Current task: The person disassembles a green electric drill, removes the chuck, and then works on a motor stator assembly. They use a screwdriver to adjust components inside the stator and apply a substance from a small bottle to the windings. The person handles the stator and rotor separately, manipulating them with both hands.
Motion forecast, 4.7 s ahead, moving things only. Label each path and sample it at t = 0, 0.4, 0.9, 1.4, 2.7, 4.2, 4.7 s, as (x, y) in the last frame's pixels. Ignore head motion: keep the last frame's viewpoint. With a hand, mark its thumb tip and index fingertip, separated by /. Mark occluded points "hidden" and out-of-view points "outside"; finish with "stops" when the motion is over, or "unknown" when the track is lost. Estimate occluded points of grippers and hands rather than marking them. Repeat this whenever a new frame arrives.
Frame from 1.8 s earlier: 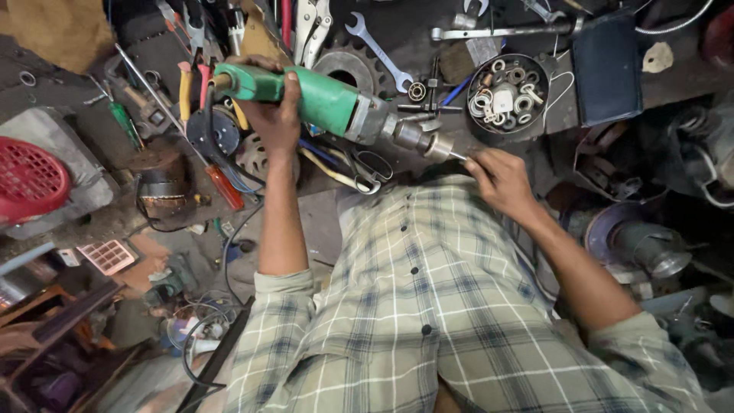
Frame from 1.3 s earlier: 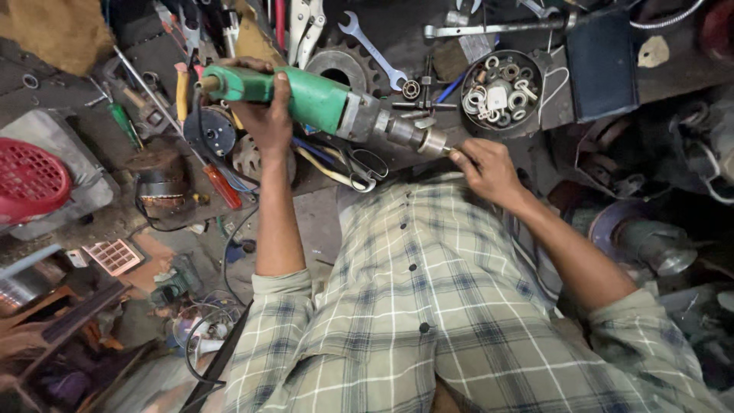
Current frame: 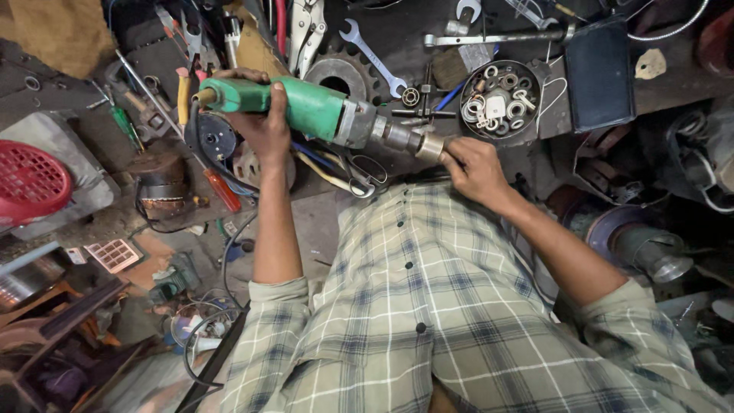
right hand: (442, 157)/(447, 154) (444, 157)/(443, 148) (445, 155)/(445, 148) (463, 162)/(467, 155) (454, 162)/(458, 159) (462, 166)/(464, 159) (448, 157)/(451, 152)

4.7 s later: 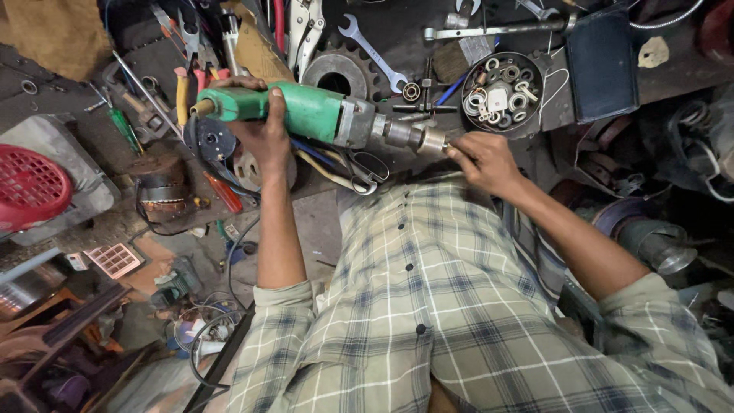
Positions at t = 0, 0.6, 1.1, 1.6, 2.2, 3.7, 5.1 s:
green electric drill: (311, 114) (311, 114) (311, 113) (312, 114) (311, 114) (308, 117) (293, 119)
small rotor with steel shaft: (432, 142) (432, 144) (432, 144) (433, 144) (432, 144) (435, 131) (438, 120)
left hand: (277, 93)/(227, 80) (278, 92)/(232, 78) (278, 91)/(232, 80) (279, 91)/(233, 80) (275, 93)/(232, 82) (273, 104)/(231, 90) (344, 126)/(366, 80)
right hand: (450, 152)/(453, 147) (455, 153)/(456, 148) (445, 154)/(442, 143) (467, 158)/(468, 151) (459, 158)/(461, 152) (490, 145)/(494, 133) (462, 129)/(460, 117)

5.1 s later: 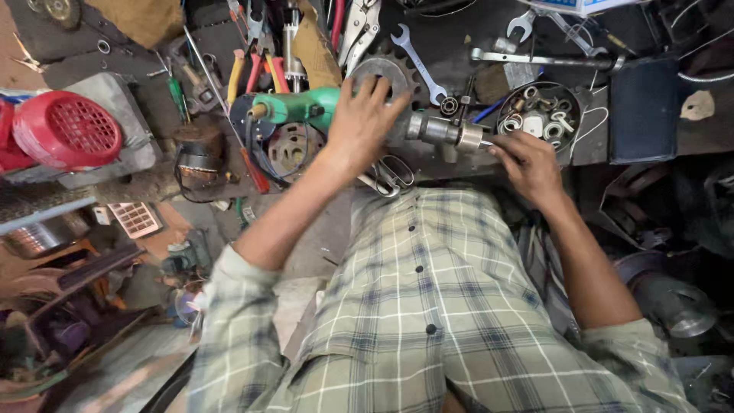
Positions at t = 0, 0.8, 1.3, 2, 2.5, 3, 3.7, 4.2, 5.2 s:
green electric drill: (333, 112) (376, 179) (370, 191) (334, 200) (331, 210) (335, 211) (340, 206) (335, 200) (306, 209)
small rotor with steel shaft: (470, 137) (452, 116) (420, 118) (285, 127) (275, 153) (276, 146) (297, 135) (276, 130) (245, 129)
small metal cup: hidden hidden hidden hidden (412, 148) (412, 148) (428, 131) hidden hidden
left hand: (379, 127)/(408, 87) (406, 199)/(383, 142) (397, 206)/(372, 157) (324, 201)/(313, 161) (314, 223)/(313, 173) (310, 214)/(313, 176) (318, 203)/(325, 170) (312, 191)/(311, 160) (265, 179)/(287, 164)
right hand: (492, 149)/(493, 138) (425, 146)/(418, 104) (403, 138)/(395, 122) (406, 122)/(408, 99) (456, 136)/(457, 124) (442, 185)/(442, 175) (423, 156)/(430, 139) (454, 114)/(456, 91) (480, 91)/(481, 83)

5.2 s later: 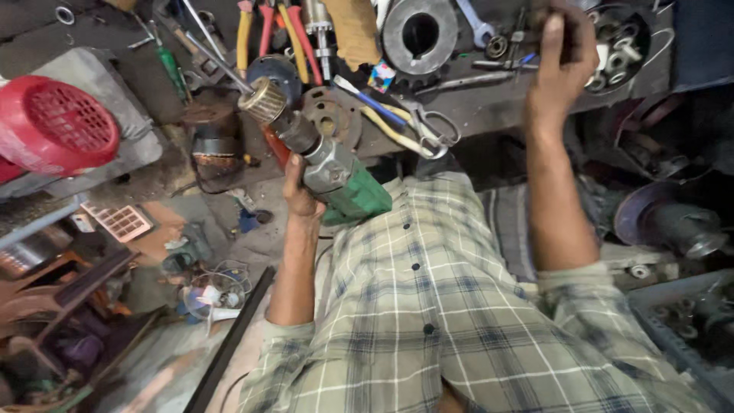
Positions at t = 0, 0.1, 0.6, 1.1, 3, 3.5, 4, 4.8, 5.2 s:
green electric drill: (343, 184) (338, 185) (311, 187) (301, 194) (307, 200) (327, 191) (358, 188) (387, 167) (375, 163)
small rotor with steel shaft: (264, 101) (257, 100) (242, 107) (219, 136) (226, 149) (246, 137) (268, 146) (303, 110) (287, 106)
round black tin of washers: (610, 48) (610, 48) (610, 48) (610, 48) (610, 48) (610, 48) (610, 48) (588, 86) (589, 72)
left hand: (295, 156)/(313, 136) (289, 158)/(308, 139) (273, 162)/(292, 141) (263, 185)/(285, 154) (273, 190)/(284, 164) (293, 178)/(298, 155) (320, 180)/(321, 158) (351, 153)/(348, 129) (338, 147)/(334, 125)
right hand: (548, 21)/(545, 11) (503, 65)/(500, 63) (397, 140)/(399, 118) (411, 128)/(418, 97) unknown

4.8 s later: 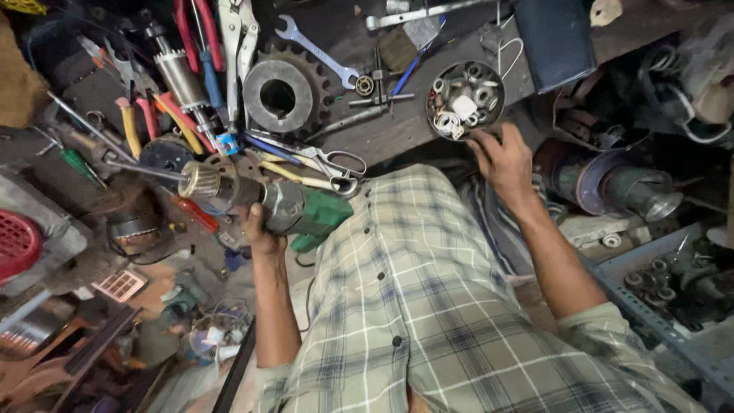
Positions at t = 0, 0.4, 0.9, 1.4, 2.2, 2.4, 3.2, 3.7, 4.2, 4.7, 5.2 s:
green electric drill: (299, 211) (294, 206) (288, 201) (294, 213) (297, 206) (293, 200) (285, 207) (283, 203) (285, 200) (288, 198) (281, 202)
small rotor with steel shaft: (201, 180) (192, 176) (187, 160) (195, 184) (216, 163) (210, 141) (215, 132) (220, 125) (231, 119) (232, 116) (224, 109)
metal chuck key: hidden hidden hidden hidden hidden (411, 45) (242, 151) (251, 147) (265, 136) (263, 140) (267, 128)
round black tin of washers: (466, 101) (459, 90) (451, 73) stops
left hand: (256, 209)/(256, 183) (249, 203)/(249, 179) (244, 193)/(251, 170) (252, 209)/(244, 187) (267, 188)/(260, 174) (260, 175)/(256, 159) (258, 173)/(256, 155) (262, 170)/(256, 148) (269, 166)/(261, 141) (271, 164)/(263, 140) (266, 153)/(238, 125)
right hand: (469, 143)/(475, 133) (457, 132)/(463, 122) (556, 55)/(571, 41) (530, 15)/(532, 3) outside (399, 47)/(398, 36) (251, 148)/(248, 139) (253, 141)/(252, 137) (263, 126)/(264, 121) (262, 130)/(262, 126) (259, 113)/(264, 118)

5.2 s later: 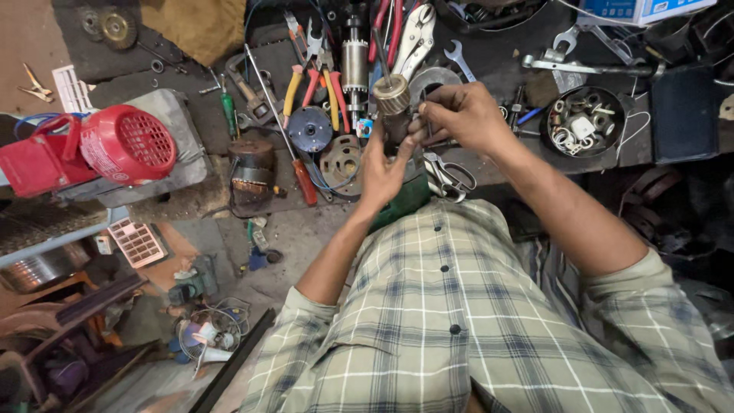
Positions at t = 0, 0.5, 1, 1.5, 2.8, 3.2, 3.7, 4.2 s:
green electric drill: (403, 188) (404, 190) (404, 185) (406, 183) (405, 184) (426, 176) (416, 184) (407, 184)
small rotor with steel shaft: (391, 94) (383, 89) (386, 103) (390, 103) (389, 107) (512, 66) (477, 130) (465, 123)
left hand: (412, 139)/(390, 112) (397, 121)/(387, 103) (403, 131)/(400, 117) (416, 138)/(397, 106) (425, 139)/(405, 106) (438, 155)/(432, 125) (439, 164)/(418, 127) (423, 154)/(406, 141)
right hand: (426, 103)/(422, 110) (406, 77)/(407, 95) (428, 90)/(434, 103) (434, 135)/(427, 123) (399, 124)/(395, 84) (514, 89)/(515, 59) (471, 141)/(487, 116) (489, 97)/(499, 85)

